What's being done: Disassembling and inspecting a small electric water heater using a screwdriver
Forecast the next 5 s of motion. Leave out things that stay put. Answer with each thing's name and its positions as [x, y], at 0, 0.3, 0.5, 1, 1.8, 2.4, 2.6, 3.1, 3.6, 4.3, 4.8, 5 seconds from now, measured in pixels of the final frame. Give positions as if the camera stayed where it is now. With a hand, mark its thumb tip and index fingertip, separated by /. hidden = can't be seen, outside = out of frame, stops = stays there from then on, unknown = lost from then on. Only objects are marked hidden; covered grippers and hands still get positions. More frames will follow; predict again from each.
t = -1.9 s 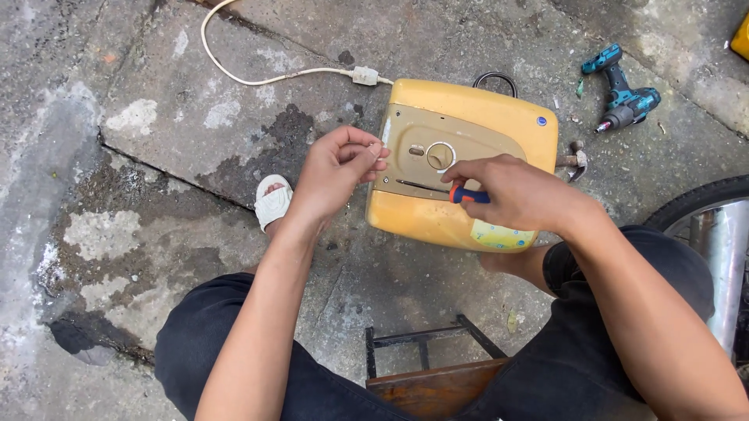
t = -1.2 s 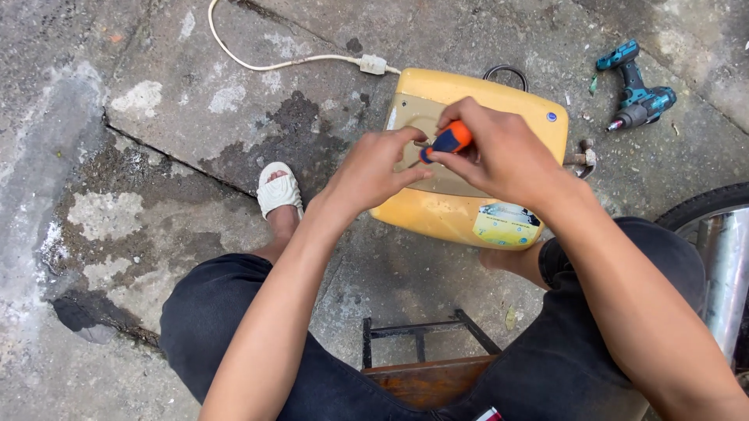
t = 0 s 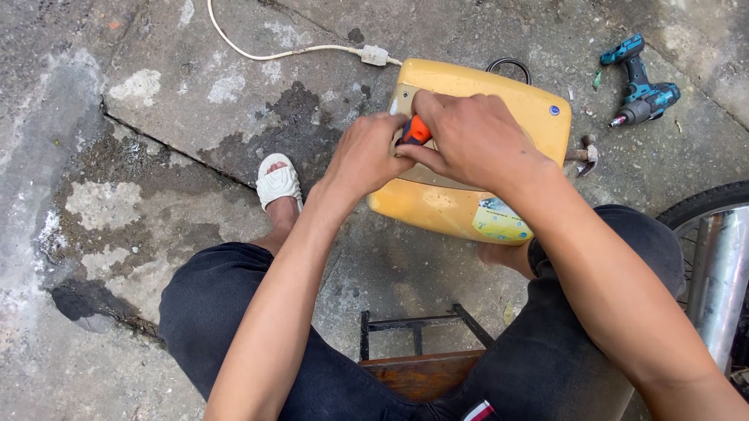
left hand: [413, 153]/[405, 138] [412, 151]/[401, 147] [414, 155]/[405, 150] [417, 155]/[402, 153] [411, 164]/[401, 161] [405, 161]/[385, 168] [411, 163]/[388, 170] [406, 161]/[380, 167] [416, 166]/[391, 172] [407, 163]/[377, 167] stops
right hand: [409, 146]/[432, 124] [407, 142]/[418, 134] [405, 144]/[437, 125] [401, 141]/[429, 135] [410, 139]/[421, 135] [397, 155]/[393, 133] [411, 149]/[411, 133] [412, 153]/[402, 132] [396, 146]/[415, 133] [406, 144]/[404, 132] [403, 152]/[406, 140] [407, 143]/[410, 142]

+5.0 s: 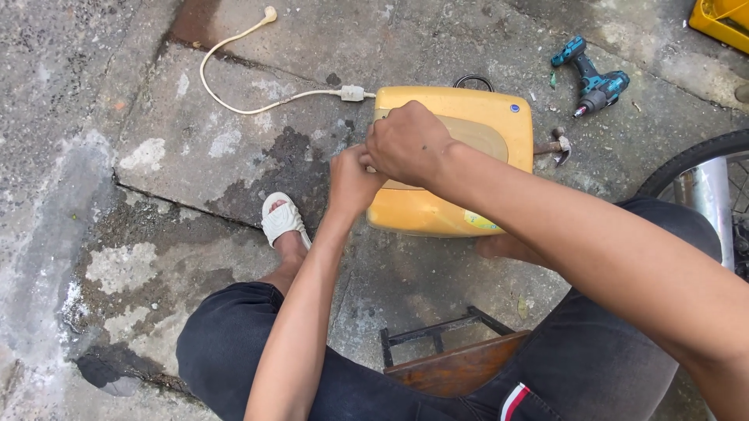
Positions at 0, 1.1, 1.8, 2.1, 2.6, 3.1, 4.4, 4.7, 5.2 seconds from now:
orange and blue screwdriver: hidden hidden hidden hidden hidden [382, 157] [510, 87] [505, 82] [503, 84]
left hand: [391, 166]/[371, 177] [387, 170]/[373, 175] [329, 171]/[341, 154] [328, 176]/[334, 163] [330, 161]/[336, 146] [324, 173]/[326, 138] [360, 83]/[367, 100] [354, 86]/[384, 94] [384, 104]/[389, 94]
right hand: [391, 150]/[394, 149] [391, 159]/[392, 149] [374, 152]/[390, 146] [373, 149]/[385, 140] [381, 174]/[380, 153] [380, 173]/[395, 148] [550, 71]/[543, 73] [541, 68]/[540, 73] [539, 68]/[535, 76]

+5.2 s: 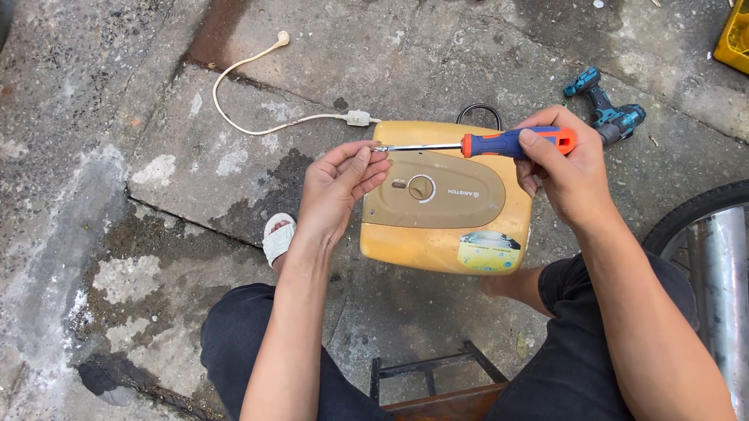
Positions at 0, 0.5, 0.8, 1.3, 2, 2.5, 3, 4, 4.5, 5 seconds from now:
orange and blue screwdriver: [487, 145] [487, 145] [487, 148] [483, 134] [475, 139] [493, 64] [489, 50] [477, 61] [412, 92] [386, 108]
small metal screw: [379, 149] [378, 151] [385, 157] [378, 143] [372, 154] [382, 103] [383, 81] [384, 108] hidden hidden
left hand: [368, 156]/[375, 144] [367, 156]/[376, 144] [375, 161]/[384, 151] [371, 146]/[373, 139] [370, 158]/[367, 146] [373, 108]/[382, 103] [374, 81]/[380, 76] [381, 112]/[385, 104] [380, 141]/[380, 141] [365, 146]/[367, 155]
right hand: [522, 133]/[520, 138] [526, 130]/[524, 140] [527, 127]/[528, 144] [522, 111]/[512, 125] [501, 136]/[498, 121] [529, 34]/[531, 41] [529, 18]/[529, 33] [502, 27]/[513, 48] [396, 99]/[418, 89] [377, 120]/[391, 107]

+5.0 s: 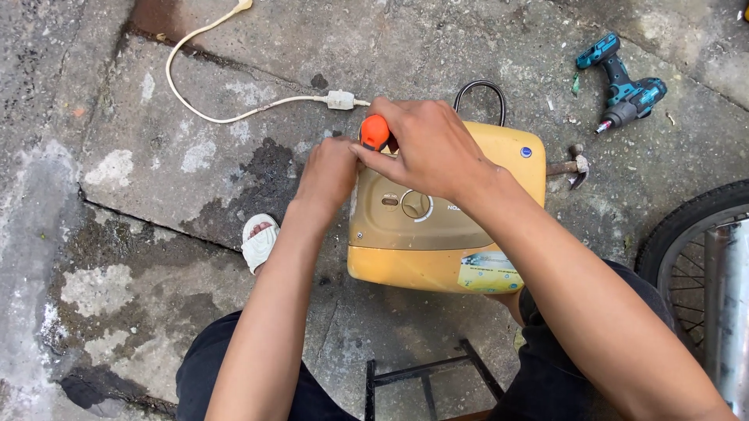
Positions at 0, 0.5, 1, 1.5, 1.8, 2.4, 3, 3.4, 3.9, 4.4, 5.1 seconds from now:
orange and blue screwdriver: [374, 133] [363, 122] [364, 135] [363, 134] [354, 142] [361, 142] [341, 142] [361, 143] stops
left hand: [350, 158]/[353, 168] [351, 152]/[354, 137] [371, 149]/[372, 146] [361, 155]/[372, 126] [369, 154]/[352, 160] [363, 158]/[371, 122] [362, 157]/[365, 120] [371, 161]/[365, 124] [370, 159]/[367, 122] [365, 158]/[364, 115] [382, 170]/[369, 116]
right hand: [364, 150]/[381, 131] [350, 156]/[385, 117] [366, 145]/[354, 130] [351, 151]/[365, 124] [361, 164]/[346, 128] [362, 160]/[362, 128] [344, 164]/[362, 126] [327, 160]/[374, 126] [333, 163]/[376, 121] [335, 165]/[382, 119] [358, 160]/[376, 123]

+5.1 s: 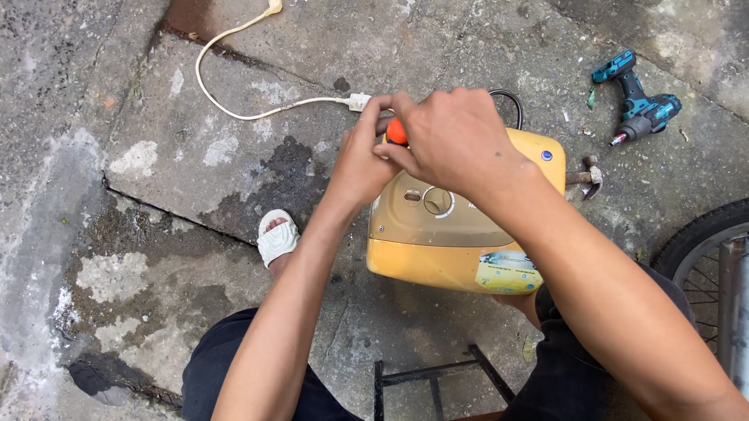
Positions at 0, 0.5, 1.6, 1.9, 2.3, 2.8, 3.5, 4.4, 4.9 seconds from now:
orange and blue screwdriver: [396, 132] [398, 137] [400, 133] [394, 137] [387, 142] [381, 134] [388, 149] [383, 133] [393, 150]
left hand: [412, 159]/[404, 107] [413, 164]/[410, 114] [403, 150]/[406, 117] [402, 155]/[397, 129] [401, 155]/[403, 127] [394, 157]/[394, 152] [385, 166]/[391, 161] [388, 154]/[400, 160] [385, 154]/[391, 142]
right hand: [391, 147]/[410, 114] [391, 148]/[409, 118] [407, 152]/[413, 126] [391, 151]/[406, 133] [390, 158]/[402, 126] [390, 150]/[410, 128] [415, 158]/[408, 141] [389, 149]/[402, 133] [409, 146]/[409, 139]

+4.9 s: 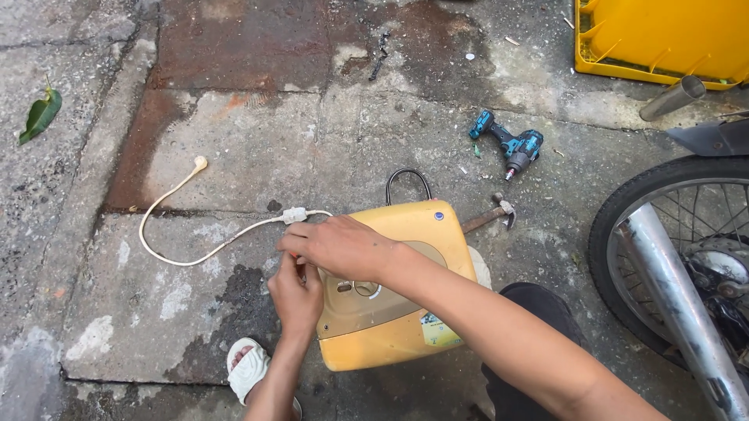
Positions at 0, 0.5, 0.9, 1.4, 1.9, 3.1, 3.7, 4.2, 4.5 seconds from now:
orange and blue screwdriver: [300, 262] [292, 253] [301, 248] [289, 251] [315, 225] hidden [632, 415] outside outside
yellow electric water heater: [393, 284] [393, 284] [393, 284] [393, 284] [393, 284] [397, 283] [392, 272] [387, 270] [370, 269]
left hand: [302, 264]/[304, 252] [297, 266]/[306, 265] [307, 260]/[311, 252] [301, 264]/[305, 265] [313, 269]/[298, 236] [340, 304]/[300, 286] [336, 303]/[300, 294] [317, 302]/[294, 296] [299, 301]/[288, 313]
right hand: [301, 260]/[299, 254] [294, 265]/[296, 248] [295, 262]/[293, 246] [284, 266]/[296, 247] [305, 230]/[309, 206] unknown

